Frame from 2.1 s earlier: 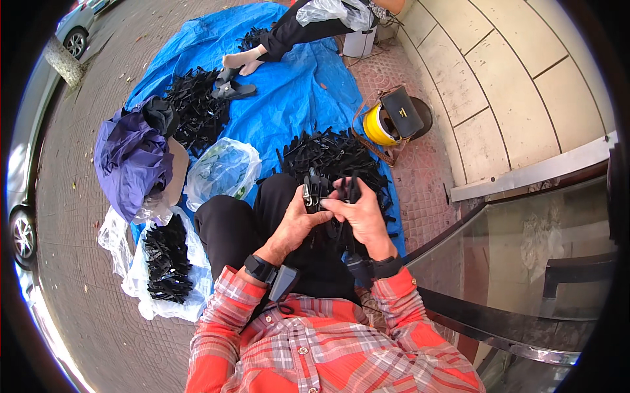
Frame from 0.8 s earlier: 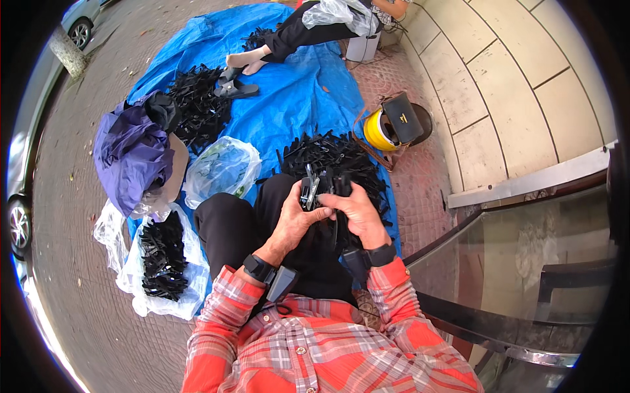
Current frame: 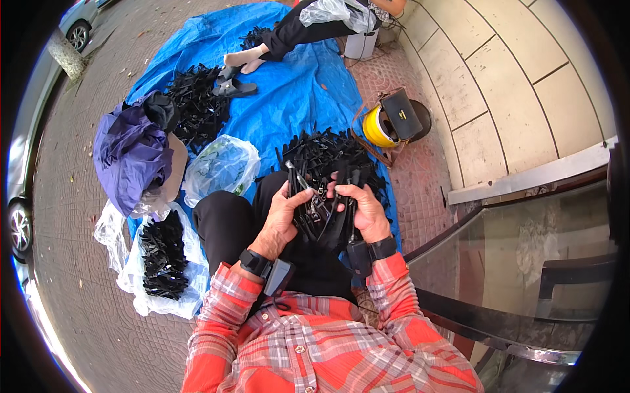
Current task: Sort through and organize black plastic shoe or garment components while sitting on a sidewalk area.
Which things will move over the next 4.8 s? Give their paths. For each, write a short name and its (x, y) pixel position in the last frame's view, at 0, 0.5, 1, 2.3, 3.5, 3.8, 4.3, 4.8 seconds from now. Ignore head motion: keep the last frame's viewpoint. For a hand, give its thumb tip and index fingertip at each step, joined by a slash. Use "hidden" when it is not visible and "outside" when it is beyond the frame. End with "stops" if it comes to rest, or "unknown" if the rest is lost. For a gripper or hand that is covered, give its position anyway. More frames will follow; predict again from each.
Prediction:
small bunch of black straps: (348, 192) (334, 192) (232, 157) (201, 186) stops
bunch of black buckled straps: (307, 201) (303, 223) (163, 223) (179, 214) (252, 276) (252, 280) (246, 266) (245, 268)
left hand: (311, 191)/(309, 180) (311, 197)/(312, 195) (162, 208)/(166, 197) (171, 197)/(177, 189) (244, 253)/(256, 241) (250, 255)/(259, 245) (245, 251)/(256, 235) (239, 249)/(260, 236)
right hand: (340, 189)/(335, 178) (319, 209)/(317, 186) (228, 149)/(229, 148) (199, 166)/(192, 159) (292, 282)/(264, 291) (280, 294)/(254, 286) (287, 291)/(275, 289) (279, 258)/(267, 242)

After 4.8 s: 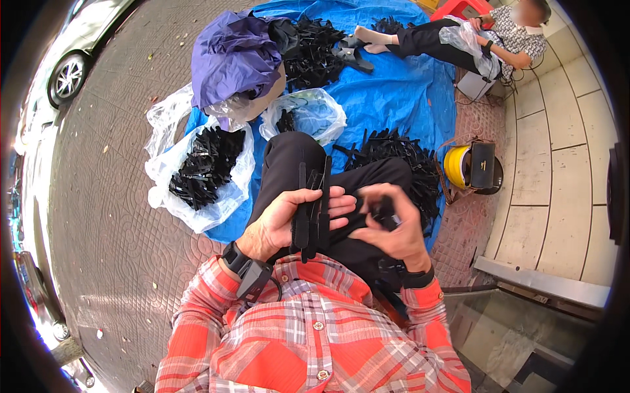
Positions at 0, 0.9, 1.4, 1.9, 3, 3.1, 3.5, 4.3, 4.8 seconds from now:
bunch of black buckled straps: (312, 211) (310, 216) (312, 216) (315, 220) (361, 105) (344, 96) (295, 135) (302, 122) (302, 122)
left hand: (320, 190)/(343, 190) (325, 188)/(351, 190) (325, 212)/(339, 193) (314, 186)/(337, 193) (229, 153)/(260, 147) (214, 158)/(246, 152) (201, 161)/(222, 156) (275, 123)/(288, 135) (297, 140)/(308, 147)
right hand: (362, 217)/(363, 197) (355, 237)/(341, 220) (366, 223)/(370, 207) (345, 223)/(335, 212) (350, 95)/(349, 99) (334, 88)/(335, 89) (295, 130)/(305, 126) (383, 180)/(401, 172) (384, 198)/(392, 190)

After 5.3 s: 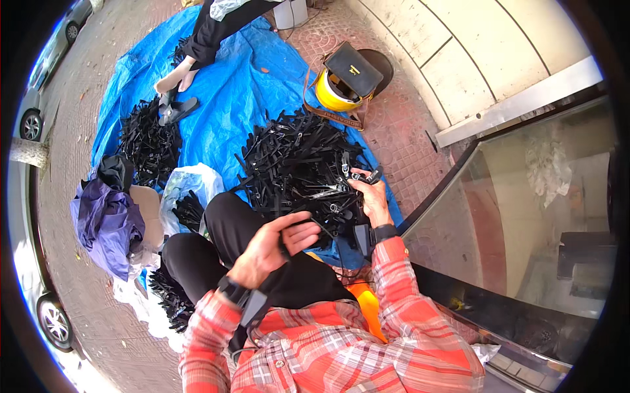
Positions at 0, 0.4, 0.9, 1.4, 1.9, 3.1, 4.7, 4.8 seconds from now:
bunch of black buckled straps: (354, 185) (332, 221) (297, 257) (279, 279) (254, 278) (238, 267) (252, 276) (251, 274)
small bunch of black straps: hidden hidden hidden hidden (324, 243) (322, 259) (275, 295) (272, 304)
left hand: (292, 212)/(308, 215) (324, 213)/(334, 210) (289, 246)/(298, 231) (282, 279)/(283, 264) (246, 256)/(259, 243) (228, 245)/(234, 237) (249, 256)/(263, 247) (252, 255)/(264, 254)
right hand: (349, 181)/(351, 170) (323, 231)/(326, 213) (331, 239)/(316, 233) (305, 268)/(292, 263) (322, 249)/(315, 236) (307, 236)/(301, 240) (284, 285)/(260, 288) (279, 291)/(260, 294)

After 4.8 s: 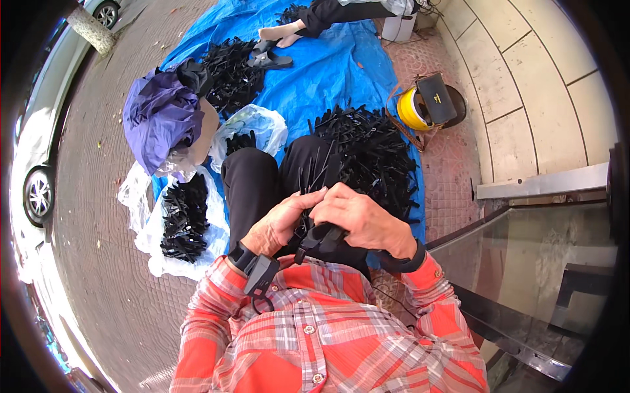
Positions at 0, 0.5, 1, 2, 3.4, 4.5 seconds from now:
bunch of black buckled straps: (308, 208) (304, 207) (308, 206) (299, 216) (253, 211) (193, 165)
small bunch of black straps: (325, 237) (392, 193) (349, 187) (381, 188) (322, 154) (243, 137)
left hand: (320, 190)/(330, 195) (315, 194)/(322, 196) (328, 208)/(329, 199) (322, 224)/(326, 210) (259, 200)/(285, 194) (195, 156)/(217, 145)
right hand: (335, 229)/(321, 221) (362, 198)/(373, 178) (330, 193)/(338, 181) (358, 200)/(368, 173) (313, 166)/(313, 146) (255, 132)/(255, 129)

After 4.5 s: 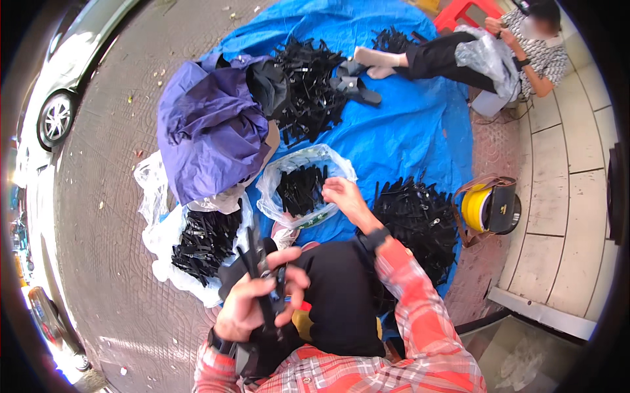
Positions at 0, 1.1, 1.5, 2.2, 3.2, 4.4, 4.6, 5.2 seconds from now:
bunch of black buckled straps: (264, 280) (351, 342) (328, 364) (334, 363) (310, 350) hidden hidden hidden
left hand: (271, 275)/(298, 251) (361, 318)/(387, 324) (341, 333)/(365, 344) (343, 328)/(371, 331) (321, 325)/(345, 327) (382, 327)/(388, 319) (388, 329)/(387, 321) (275, 285)/(286, 281)
right hand: (325, 190)/(325, 182) (392, 351)/(399, 343) (361, 367)/(363, 364) (340, 389)/outside (471, 293)/(478, 292) (398, 345)/(401, 340) (404, 351)/(402, 340) (320, 367)/(297, 373)

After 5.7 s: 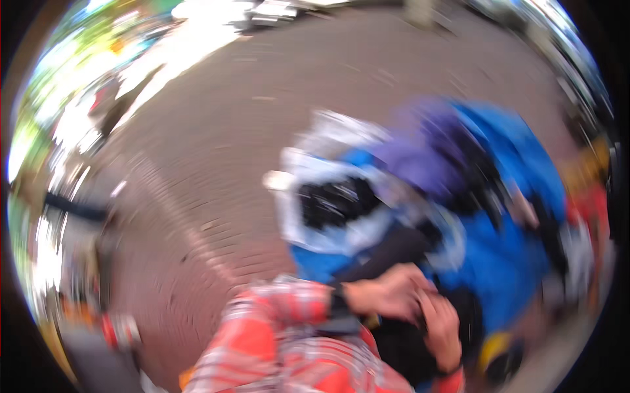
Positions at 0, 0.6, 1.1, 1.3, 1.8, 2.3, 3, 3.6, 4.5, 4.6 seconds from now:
bunch of black buckled straps: hidden hidden hidden hidden hidden (458, 316) (448, 356) (447, 354) (424, 338) (425, 341)
left hand: (428, 279)/(438, 292) (386, 251)/(403, 242) (402, 255)/(408, 244) (413, 243)/(413, 236) (418, 247)/(422, 240) (429, 256)/(429, 250) (460, 345)/(456, 349) (433, 375)/(438, 372) (409, 355)/(416, 351) (410, 357)/(417, 352)
right hand: (420, 315)/(423, 291) (445, 245)/(447, 247) (429, 251)/(441, 249) (431, 259)/(439, 255) (451, 337)/(464, 338) (444, 310)/(463, 307) (447, 358)/(453, 352) (423, 363)/(442, 367) (441, 364)/(438, 363) (437, 357)/(433, 356)

